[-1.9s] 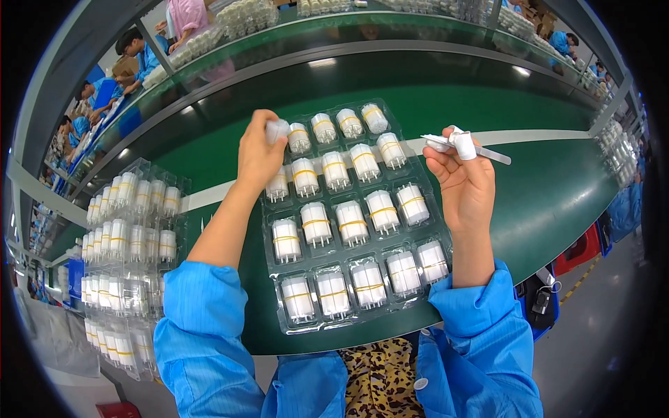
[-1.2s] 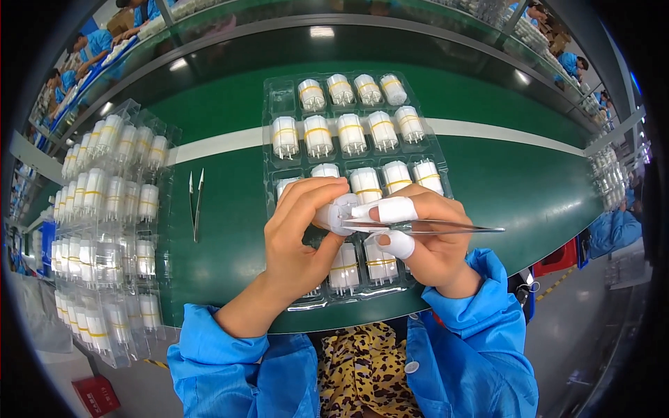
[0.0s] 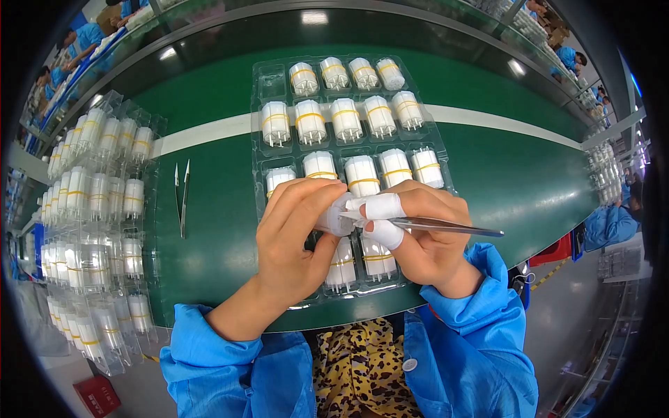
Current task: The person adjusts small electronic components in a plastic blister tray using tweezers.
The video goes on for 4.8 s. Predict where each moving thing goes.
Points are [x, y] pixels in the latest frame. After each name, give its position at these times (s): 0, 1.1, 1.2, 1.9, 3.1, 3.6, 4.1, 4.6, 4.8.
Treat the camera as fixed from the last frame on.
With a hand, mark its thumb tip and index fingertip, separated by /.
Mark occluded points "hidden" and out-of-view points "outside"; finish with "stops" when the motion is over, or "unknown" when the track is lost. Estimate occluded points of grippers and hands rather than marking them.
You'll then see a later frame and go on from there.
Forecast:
metal tweezers with white tips: [420, 224] [425, 230] [425, 231] [421, 229] [437, 203] [431, 214] [429, 215] [433, 209] [430, 213]
left hand: [325, 229]/[343, 188] [336, 249]/[359, 183] [336, 249]/[359, 183] [338, 249]/[360, 185] [332, 238]/[353, 183] [334, 241]/[352, 192] stops
right hand: [370, 228]/[368, 206] [378, 243]/[375, 220] [377, 244]/[373, 219] [377, 240]/[371, 218] [392, 218]/[391, 194] [382, 224]/[379, 195] [380, 221]/[378, 195] [384, 217]/[381, 195] [379, 215]/[376, 195]

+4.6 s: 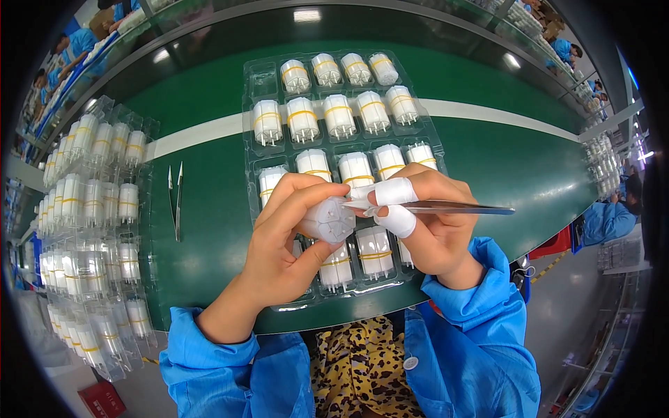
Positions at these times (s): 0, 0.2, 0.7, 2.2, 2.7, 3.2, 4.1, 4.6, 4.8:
metal tweezers with white tips: [429, 207] [425, 211] [414, 230] [420, 210] [422, 213] [418, 209] [416, 207] [419, 219] [421, 212]
left hand: [332, 245]/[347, 190] [330, 242]/[345, 190] [338, 237]/[320, 188] [318, 231]/[336, 181] [314, 228]/[334, 180] [312, 230]/[333, 180] [319, 232]/[337, 179] stops
right hand: [378, 216]/[374, 193] [373, 214]/[369, 194] [369, 246]/[360, 214] [376, 221]/[373, 194] [377, 222]/[378, 196] [376, 220]/[374, 196] [375, 218]/[373, 195] [369, 223]/[364, 201] [374, 222]/[369, 197]

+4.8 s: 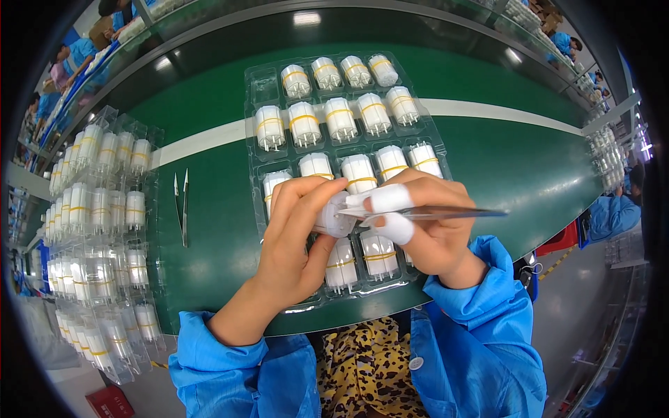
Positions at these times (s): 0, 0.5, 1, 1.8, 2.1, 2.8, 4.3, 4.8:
white component bundle with yellow band: [333, 214] [331, 219] [331, 218] [334, 216] [317, 222] [330, 215] stops
left hand: [322, 233]/[341, 183] [332, 239]/[343, 186] [332, 239]/[342, 186] [328, 238]/[344, 187] [329, 231]/[321, 190] [328, 233]/[336, 186] [332, 238]/[342, 189] [328, 237]/[340, 190]

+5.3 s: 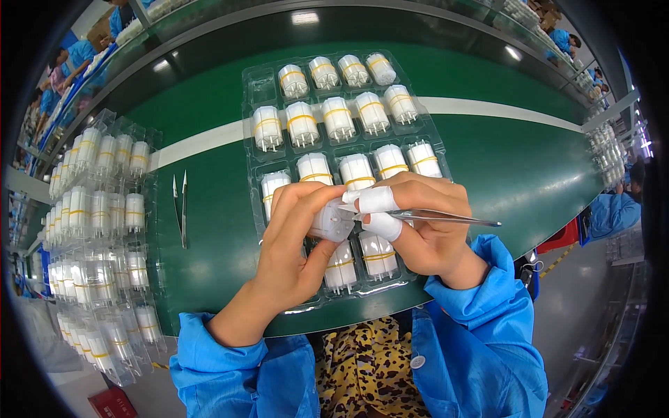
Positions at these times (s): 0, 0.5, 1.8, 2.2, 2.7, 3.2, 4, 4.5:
left hand: [330, 238]/[340, 190] [345, 240]/[324, 193] [329, 237]/[337, 185] [331, 234]/[342, 186] [329, 239]/[338, 186] [330, 241]/[340, 189] [332, 243]/[342, 193] [331, 236]/[326, 189]
right hand: [368, 218]/[364, 200] [374, 227]/[367, 197] [376, 221]/[370, 200] [376, 221]/[370, 201] [378, 218]/[374, 195] [377, 218]/[372, 192] [374, 219]/[369, 197] [371, 239]/[362, 203]

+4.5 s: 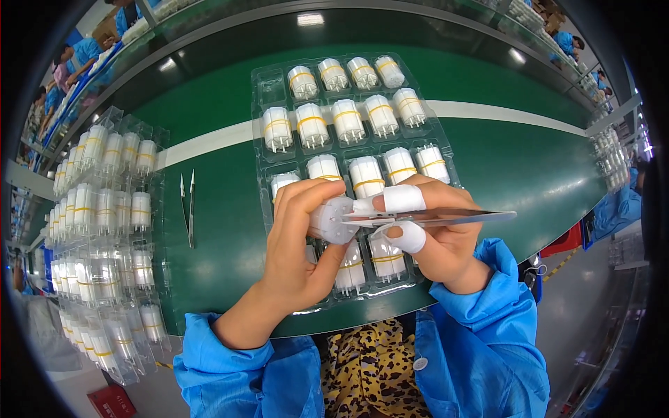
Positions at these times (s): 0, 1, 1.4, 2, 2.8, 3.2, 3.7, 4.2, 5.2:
metal tweezers with white tips: [429, 217] [429, 214] [428, 214] [427, 203] [476, 120] [468, 126] [466, 127] [500, 112] [432, 206]
white component bundle with yellow band: [331, 219] [338, 218] [340, 219] [339, 219] [328, 203] [266, 77] [268, 81] [272, 87] [272, 87]
white component bundle with yellow band: [302, 82] [302, 82] [302, 82] [302, 82] [302, 82] [302, 82] [301, 84] [332, 115] [342, 213]
left hand: [341, 237]/[338, 191] [333, 236]/[346, 191] [337, 237]/[348, 190] [335, 237]/[348, 190] [347, 223]/[340, 177] [283, 75]/[273, 56] [297, 81]/[288, 66] [344, 137]/[332, 89] [348, 227]/[347, 188]
right hand: [383, 241]/[375, 205] [388, 225]/[386, 201] [387, 224]/[382, 204] [373, 229]/[368, 205] [471, 113]/[460, 113] [464, 119]/[452, 119] [458, 119]/[447, 117] [493, 105]/[483, 95] [389, 219]/[389, 189]

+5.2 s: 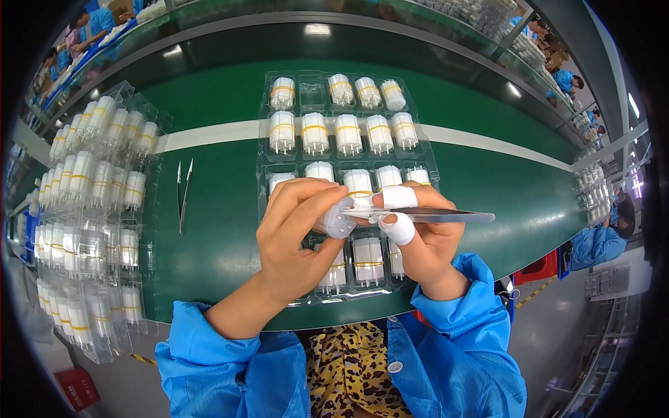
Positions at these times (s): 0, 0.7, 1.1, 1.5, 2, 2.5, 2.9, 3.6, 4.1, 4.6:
white component bundle with yellow band: [334, 216] [336, 219] [335, 219] [333, 215] [336, 220] [337, 220] [337, 222] [333, 217] [323, 227] [337, 220]
left hand: [338, 230]/[344, 193] [339, 230]/[349, 193] [336, 229]/[349, 193] [343, 231]/[347, 190] [348, 237]/[349, 193] [348, 238]/[351, 194] [348, 240]/[351, 195] [341, 234]/[345, 192] [354, 242]/[335, 195] [333, 234]/[348, 192]
right hand: [379, 223]/[382, 197] [381, 221]/[381, 200] [373, 224]/[374, 205] [385, 221]/[385, 195] [381, 220]/[381, 196] [382, 219]/[380, 196] [382, 219]/[377, 202] [386, 219]/[383, 197] [374, 236]/[371, 208] [377, 228]/[378, 203]

